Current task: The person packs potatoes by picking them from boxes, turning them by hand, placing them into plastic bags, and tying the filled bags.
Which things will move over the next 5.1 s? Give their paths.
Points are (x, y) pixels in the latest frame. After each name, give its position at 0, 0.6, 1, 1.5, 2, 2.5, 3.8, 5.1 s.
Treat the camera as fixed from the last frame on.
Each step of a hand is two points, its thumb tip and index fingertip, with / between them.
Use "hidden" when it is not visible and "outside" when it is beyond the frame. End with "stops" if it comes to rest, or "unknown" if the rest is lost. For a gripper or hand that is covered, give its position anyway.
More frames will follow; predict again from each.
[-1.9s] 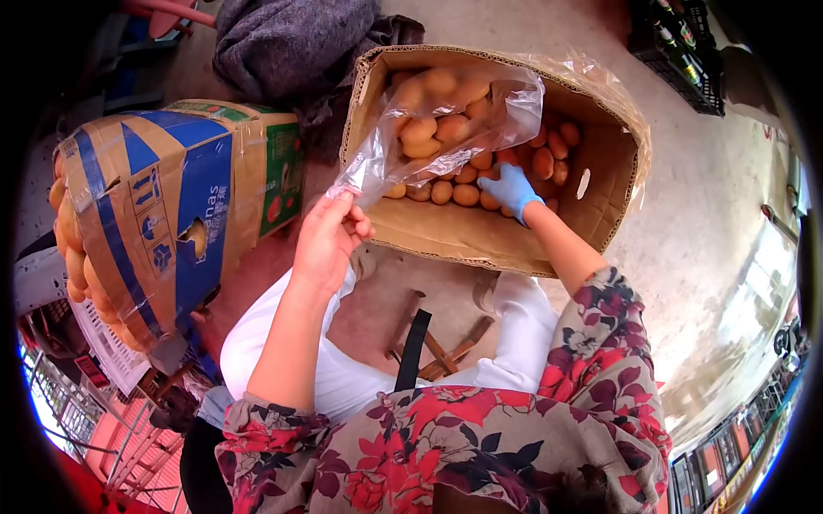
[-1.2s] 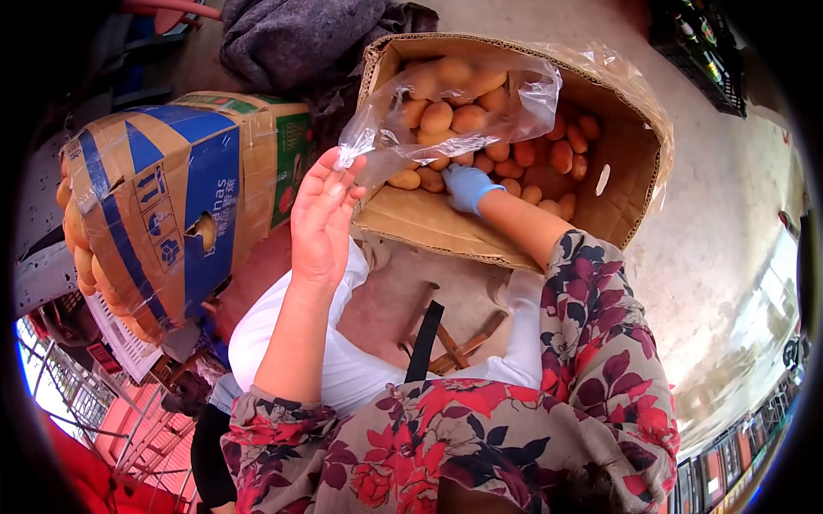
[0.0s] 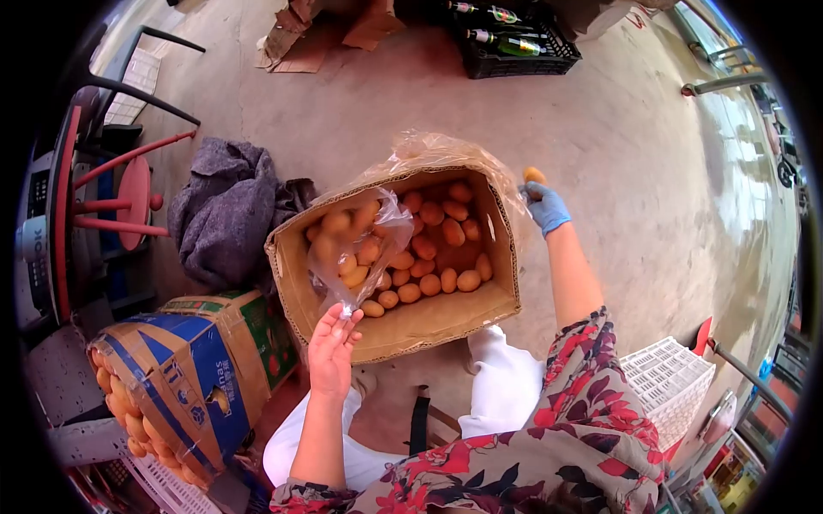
clear plastic bag of potatoes: (356, 244) (356, 246) (335, 257) (322, 255) (306, 285) (262, 417) (264, 358) (318, 307)
blemished oblong potato: (534, 176) (500, 91) stops
pair of yellow potatoes: hidden hidden hidden hidden (388, 326) (350, 445) (317, 404) (318, 322)
left hand: (338, 327)/(342, 307) (320, 320)/(320, 317) (281, 332)/(285, 327) (281, 338)/(287, 334) (286, 358)/(290, 347) (265, 439)/(277, 416) (301, 404)/(288, 378) (292, 323)/(261, 309)
right hand: (529, 183)/(527, 179) (497, 176)/(485, 170) (381, 296)/(382, 292) (361, 312)/(364, 303) (363, 332)/(378, 328) (330, 406)/(307, 432) (294, 361)/(286, 372) (286, 290)/(294, 298)

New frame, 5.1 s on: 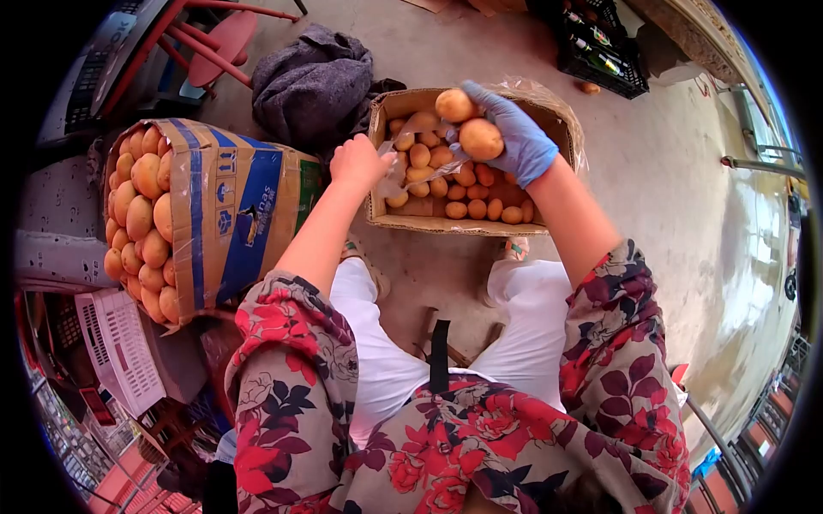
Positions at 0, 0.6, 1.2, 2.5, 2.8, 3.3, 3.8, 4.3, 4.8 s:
clear plastic bag of potatoes: (422, 152) (423, 134) (435, 138) (432, 125) (435, 126) (429, 136) (420, 140) stops
left hand: (392, 154)/(362, 137) (360, 112)/(366, 121) (397, 148)/(401, 154) (427, 145)/(438, 150) (424, 147)/(437, 150) (408, 180)/(397, 156) (393, 167)/(374, 132) (406, 160)/(388, 141) (419, 180)/(418, 173)
right hand: (469, 83)/(453, 102) (451, 152)/(445, 165) (468, 212)/(472, 200) (468, 149)/(438, 179) (466, 147)/(439, 178) (456, 144)/(437, 163) (451, 142)/(440, 150) (467, 194)/(469, 167) (460, 210)/(470, 201)

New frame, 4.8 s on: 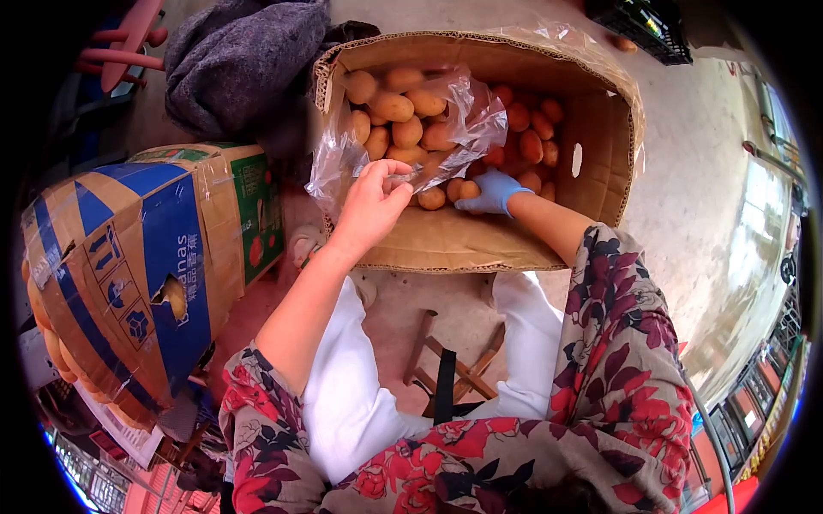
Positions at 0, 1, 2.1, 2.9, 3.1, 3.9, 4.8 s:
clear plastic bag of potatoes: (409, 125) (400, 112) (394, 112) (410, 140) (402, 225) outside (304, 400)
long potato and small potato pair: (464, 190) (465, 179) (420, 139) hidden hidden hidden hidden
left hand: (406, 189)/(404, 173) (427, 201)/(425, 174) (345, 164)/(330, 145) (349, 222)/(355, 212) (268, 290)/(270, 273) outside (291, 419)/(284, 405)
right hand: (463, 207)/(475, 188) (505, 156)/(446, 165) (434, 117)/(408, 118) (545, 70)/(528, 77) (606, 92)/(594, 114) outside (304, 342)/(304, 341)

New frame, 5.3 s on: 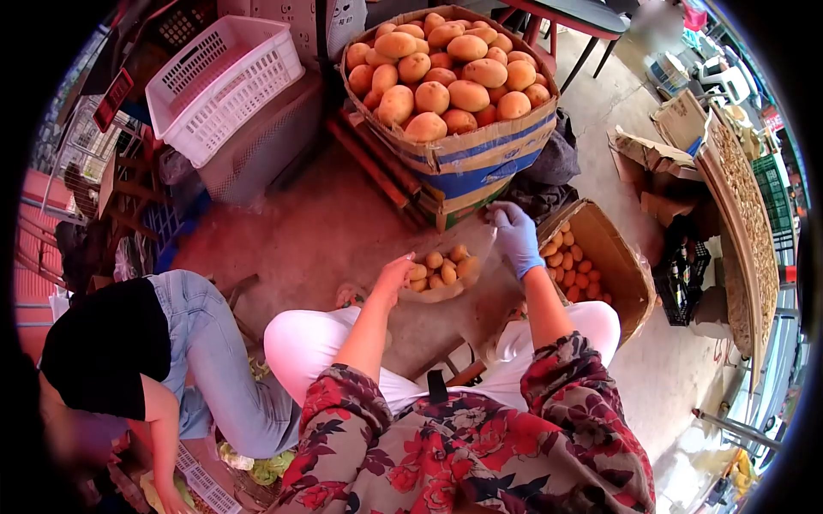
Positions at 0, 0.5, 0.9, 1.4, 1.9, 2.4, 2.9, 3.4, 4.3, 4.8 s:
clear plastic bag of potatoes: (440, 270) (440, 267) (441, 269) (439, 275) (487, 347) stops
large smooth potato: hidden (466, 94) (467, 94) (521, 229) (481, 317) (469, 343) (465, 339) (443, 328) (437, 319) (447, 328)
large potato with dark spots: hidden hidden hidden hidden (516, 288) (515, 314) (507, 310) (497, 316) (489, 310) (488, 300)
left hand: (412, 261)/(417, 254) (406, 259)/(411, 257) (406, 265)/(407, 271) (404, 283)/(405, 285) (471, 302)/(469, 273) (492, 330)/(483, 322) (492, 329)/(476, 305) (464, 322)/(463, 307) (461, 310)/(454, 306) (472, 316)/(461, 301)
right hand: (498, 211)/(494, 206) (479, 115)/(469, 75) (483, 113)/(465, 76) (522, 269)/(514, 198) (491, 346)/(512, 282) (514, 341)/(521, 289) (507, 330)/(514, 296) (501, 330)/(504, 299) (493, 319)/(499, 294) (490, 314)/(501, 281)

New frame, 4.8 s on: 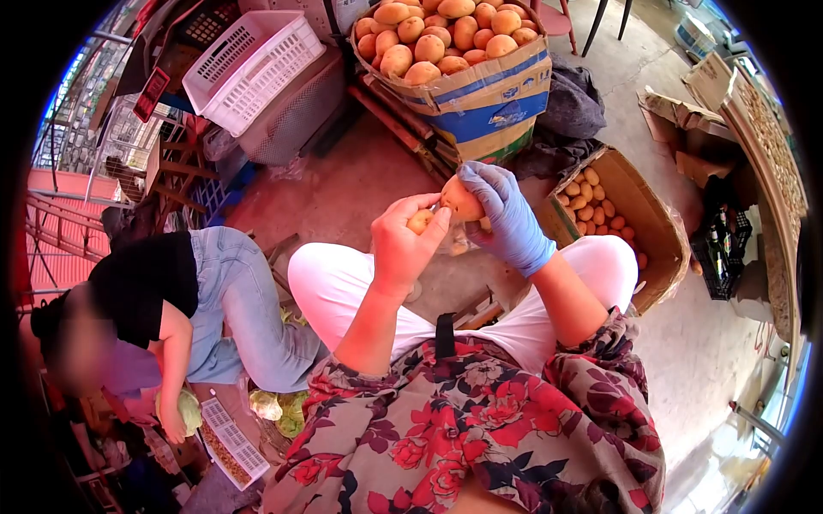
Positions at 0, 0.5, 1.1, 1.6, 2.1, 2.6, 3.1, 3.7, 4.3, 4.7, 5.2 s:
large smooth potato: (420, 222) (416, 224) (421, 225) (419, 225) (422, 201) (417, 204) (443, 211) (445, 197) stops
large potato with dark spots: (463, 198) (467, 196) (460, 195) (456, 203) (480, 179) (481, 218) (476, 248) (472, 225) stops
left hand: (444, 210)/(434, 198) (443, 213)/(435, 202) (449, 217)/(434, 183) (440, 215)/(434, 190) (397, 195)/(421, 185) (445, 220)/(409, 183) (450, 237)/(433, 190) (440, 215)/(438, 179) (429, 218)/(435, 181) (437, 218)/(432, 182) (437, 217)/(433, 186)
right hand: (472, 219)/(467, 173) (470, 217)/(474, 172) (473, 211)/(463, 162) (460, 223)/(460, 172) (505, 168)/(474, 166) (465, 241)/(459, 202) (459, 230)/(441, 191) (462, 224)/(456, 168) (452, 222)/(459, 164) stops

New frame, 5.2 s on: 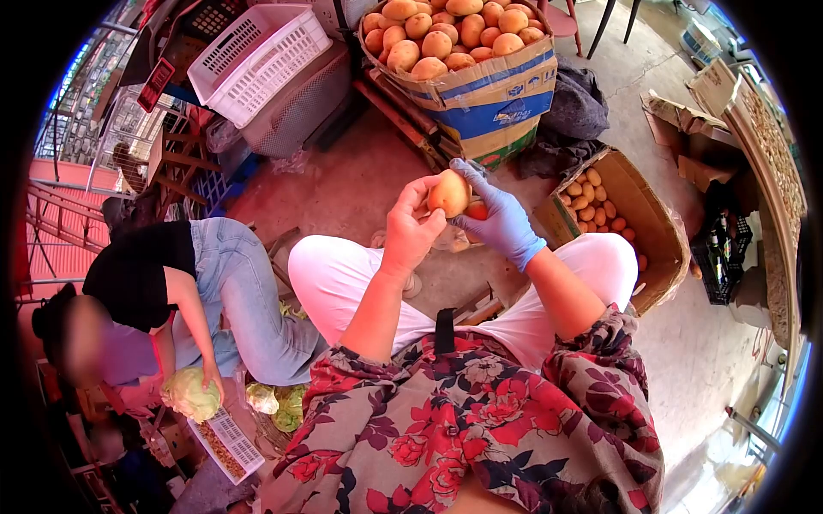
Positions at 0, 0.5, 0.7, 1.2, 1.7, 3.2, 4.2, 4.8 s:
clear plastic bag of potatoes: (453, 236) (453, 236) (453, 236) (453, 236) (453, 236) (446, 185) (452, 181) (452, 171)
large smooth potato: (449, 194) (466, 174) (479, 162) (488, 156) (489, 156) hidden hidden hidden
left hand: (441, 210)/(437, 179) (426, 200)/(432, 182) (433, 196)/(438, 188) (478, 217)/(473, 198) (455, 213)/(456, 198) (417, 198)/(423, 198) (420, 185)/(427, 185) (429, 180)/(437, 183)
right hand: (454, 217)/(461, 162) (480, 179)/(460, 169) (507, 157)/(464, 169) (510, 159)/(472, 167) (508, 162)/(475, 164) (483, 203)/(492, 196) (503, 210)/(503, 211) (521, 183)/(516, 183)

